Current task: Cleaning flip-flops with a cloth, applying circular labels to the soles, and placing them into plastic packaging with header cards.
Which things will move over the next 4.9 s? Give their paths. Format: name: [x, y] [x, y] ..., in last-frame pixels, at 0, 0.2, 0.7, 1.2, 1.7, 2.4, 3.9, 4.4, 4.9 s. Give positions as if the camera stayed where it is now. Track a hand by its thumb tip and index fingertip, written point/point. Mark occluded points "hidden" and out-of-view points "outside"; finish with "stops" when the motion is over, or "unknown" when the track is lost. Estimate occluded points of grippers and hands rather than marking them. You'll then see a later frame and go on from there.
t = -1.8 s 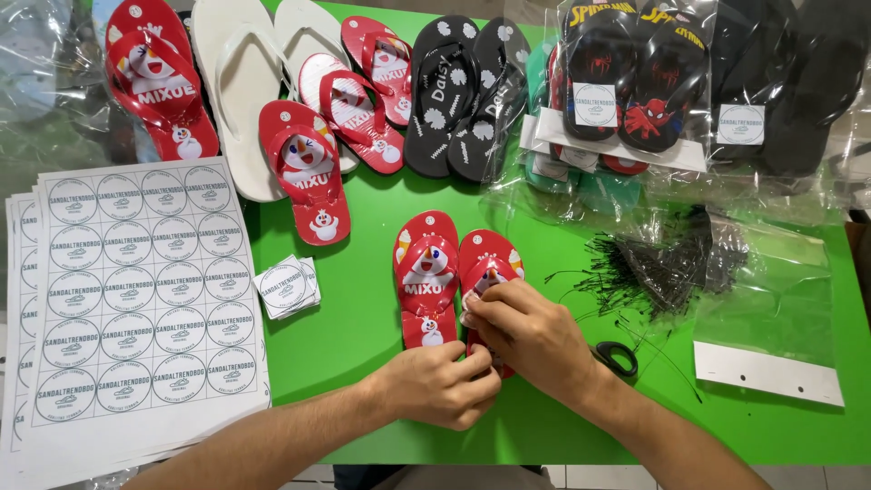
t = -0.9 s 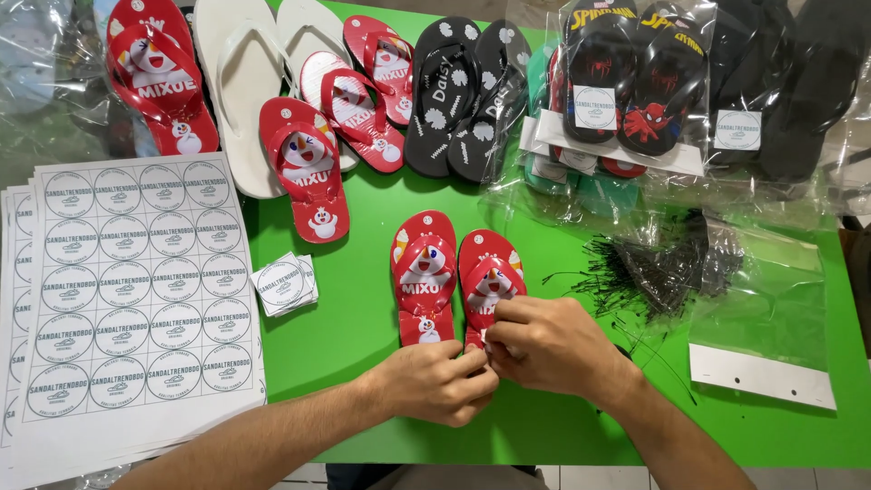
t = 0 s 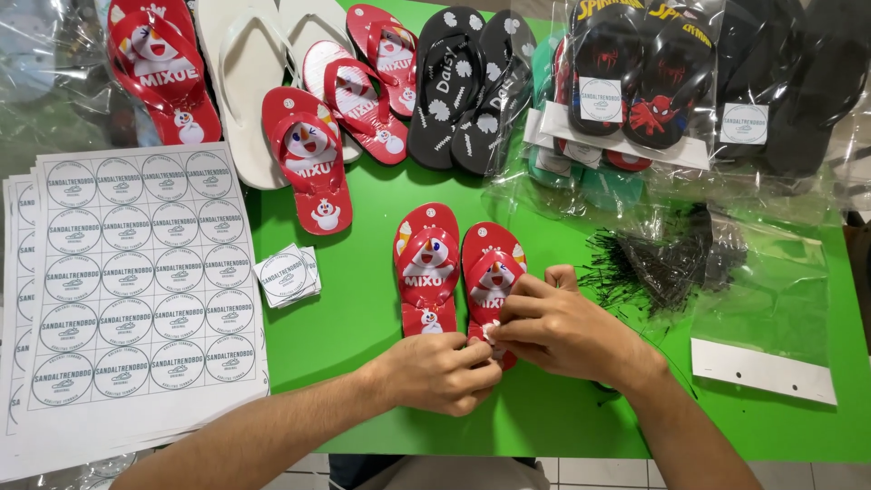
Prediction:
crumpled white cloth: [491, 331] [485, 313] [492, 326] [484, 315] [497, 290] [491, 338] [509, 295] [508, 282] [486, 289]
small red Mixue flip-flop: [427, 275] [427, 275] [427, 275] [427, 275] [427, 275] [427, 275] [438, 274] [426, 317] [442, 361]
small red Mixue flip-flop: [493, 293] [491, 291] [492, 292] [494, 292] [494, 294] [496, 291] [520, 282] stops
left hand: [490, 377]/[488, 367] [488, 378]/[481, 371] [489, 378]/[485, 366] [491, 376]/[480, 366] [495, 377]/[483, 365] [492, 377]/[489, 362] [420, 236]/[430, 224] [468, 289]/[468, 228] [461, 318]/[499, 284]
right hand: [496, 340]/[494, 342] [494, 319]/[483, 314] [490, 332]/[498, 340] [493, 324]/[481, 321] [499, 306]/[499, 295] [505, 350]/[493, 345] [536, 301]/[517, 298] [508, 287]/[501, 285] [507, 287]/[491, 285]

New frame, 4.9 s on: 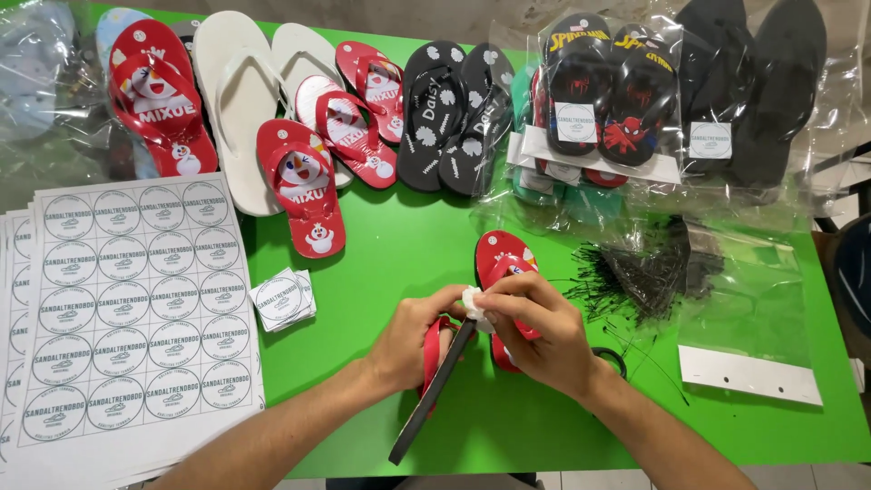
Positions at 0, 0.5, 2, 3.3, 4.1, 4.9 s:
crumpled white cloth: [474, 305] [476, 305] [485, 295] [500, 308] [478, 312] [441, 345]
small red Mixue flip-flop: [434, 378] [438, 380] [438, 372] [433, 373] [435, 361] [421, 347]
left hand: [451, 334]/[487, 300] [440, 329]/[484, 297] [436, 326]/[467, 290] [430, 327]/[470, 296] [451, 308]/[465, 268] [431, 290]/[442, 257]
right hand: [493, 302]/[478, 300] [487, 311]/[470, 299] [507, 302]/[483, 291] [508, 311]/[488, 305] [488, 322]/[480, 304] [455, 348]/[440, 347]

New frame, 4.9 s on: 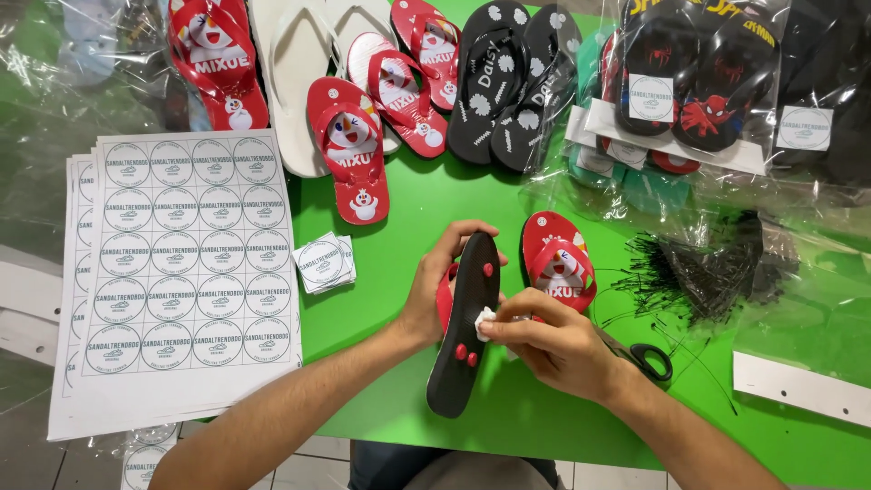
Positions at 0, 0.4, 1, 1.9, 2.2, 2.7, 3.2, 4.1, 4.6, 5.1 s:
crumpled white cloth: [486, 324] [483, 328] [480, 355] [485, 314] [495, 320] [476, 335] [483, 320] [474, 334] [478, 313] [485, 313]
left hand: [478, 266]/[492, 234] [487, 267]/[499, 235] [501, 271]/[503, 237] [502, 279]/[515, 251] [490, 271]/[513, 238] [489, 271]/[511, 243] [490, 274]/[513, 243] [499, 265]/[506, 238] [489, 253]/[496, 230] [484, 252]/[489, 223]
right hand: [499, 328]/[484, 326] [497, 331]/[480, 334] [502, 353]/[478, 358] [501, 324]/[491, 311] [509, 308]/[496, 315] [503, 324]/[478, 338] [497, 323]/[479, 321] [502, 344]/[471, 330] [503, 326]/[478, 306] [513, 322]/[485, 308]

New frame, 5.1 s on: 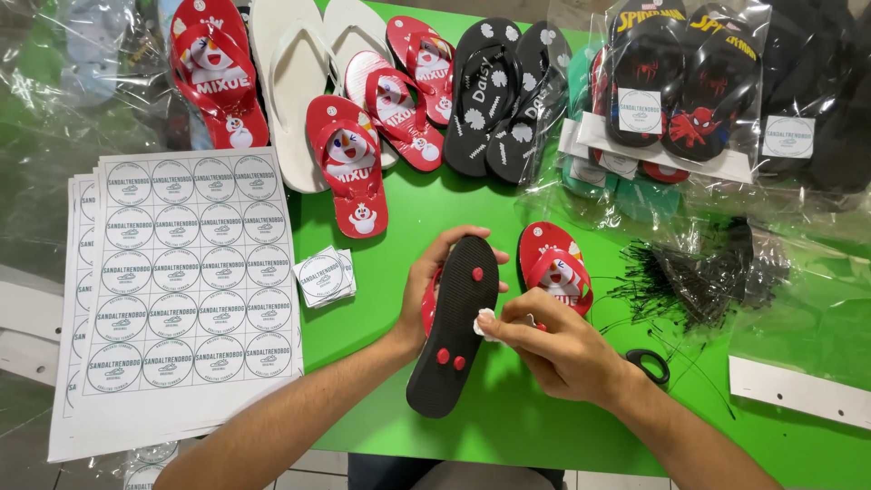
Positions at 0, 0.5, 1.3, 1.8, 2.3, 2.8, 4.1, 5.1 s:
crumpled white cloth: [485, 324] [487, 333] [468, 373] [463, 375] [469, 372] [494, 316] [510, 296] [478, 349]
small red Mixue flip-flop: [453, 325] [456, 320] [454, 308] [451, 304] [448, 302] [465, 330] [446, 323] [441, 319]
left hand: [482, 264]/[487, 235] [476, 257]/[476, 229] [472, 259]/[456, 217] [467, 256]/[456, 215] [468, 255]/[452, 214] [489, 278]/[491, 238] [484, 280]/[486, 262] [482, 260]/[485, 262]
right hand: [513, 332]/[485, 320] [521, 334]/[484, 333] [508, 372]/[471, 368] [493, 373]/[461, 376] [500, 370]/[463, 373] [512, 325]/[493, 314] [524, 305]/[509, 293] [503, 358]/[473, 348]

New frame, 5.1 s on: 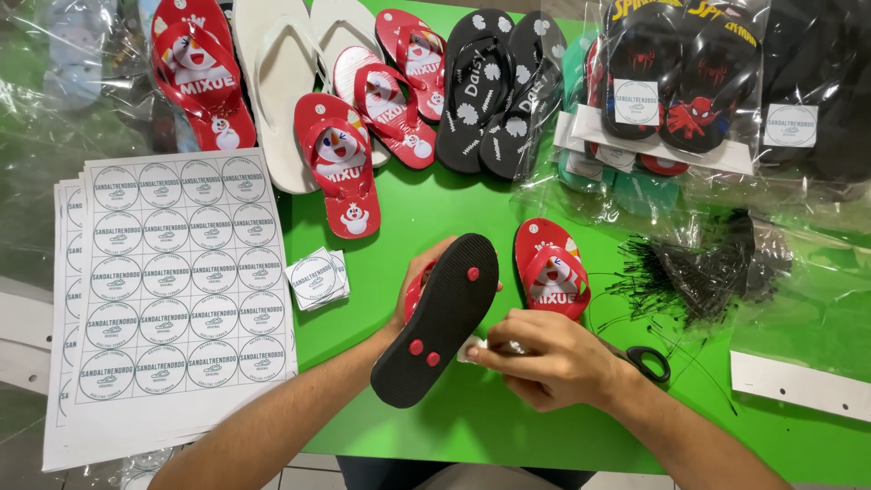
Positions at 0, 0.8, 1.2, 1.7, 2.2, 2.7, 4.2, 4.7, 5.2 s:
crumpled white cloth: [472, 351] [493, 318] [477, 330] [531, 327] [562, 301] [570, 289] [591, 273] stops
small red Mixue flip-flop: [435, 320] [437, 325] [447, 320] [488, 311] [519, 269] [507, 271] [507, 265] [512, 251] [447, 260]
left hand: [475, 260]/[479, 262] [486, 277]/[493, 275] [475, 262]/[483, 228] [505, 322]/[508, 248] [529, 357]/[482, 237] [490, 291]/[498, 251] [490, 288]/[491, 243] [479, 272]/[464, 224] [402, 218]/[404, 200]
right hand: [498, 359]/[467, 350] [522, 324]/[499, 320] [507, 343]/[474, 333] [524, 340]/[520, 310] [552, 297]/[543, 287] [575, 285]/[578, 270] [592, 278]/[598, 255] [606, 269]/[583, 256] [599, 266]/[578, 255]

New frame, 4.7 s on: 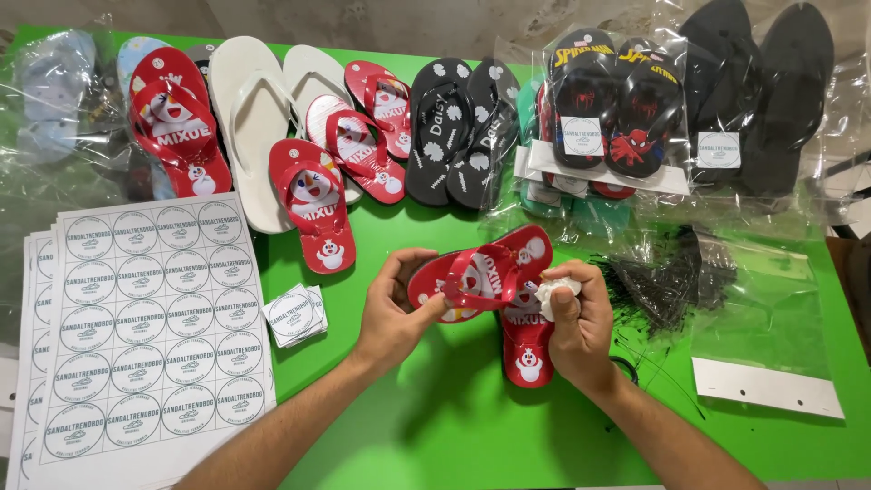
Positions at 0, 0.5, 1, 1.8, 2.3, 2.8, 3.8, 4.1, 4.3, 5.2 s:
crumpled white cloth: [557, 294] [554, 297] [549, 296] [571, 323] [579, 321] [584, 295] [507, 330] [524, 317] [499, 332] [472, 358]
small red Mixue flip-flop: [479, 276] [418, 289] [439, 324] [456, 291] [458, 287] stops
small red Mixue flip-flop: [525, 318] [525, 318] [525, 318] [543, 332] [532, 325] [529, 323] [511, 318] [519, 332] [506, 317] [506, 295]
left hand: [449, 298]/[434, 253] [374, 251]/[375, 234] [420, 263]/[421, 240] [515, 369]/[508, 312] [485, 372]/[506, 315] [479, 361]/[486, 323] [470, 355]/[473, 346] [479, 359]/[488, 346] [465, 346]/[476, 324] [456, 342]/[477, 290]
right hand: [563, 288]/[544, 277] [557, 285]/[539, 277] [539, 285]/[523, 279] [579, 310]/[552, 305] [596, 317]/[565, 300] [584, 298]/[601, 281] [509, 358]/[501, 352] [527, 341]/[526, 334] [510, 350]/[495, 352] [475, 366]/[472, 358]

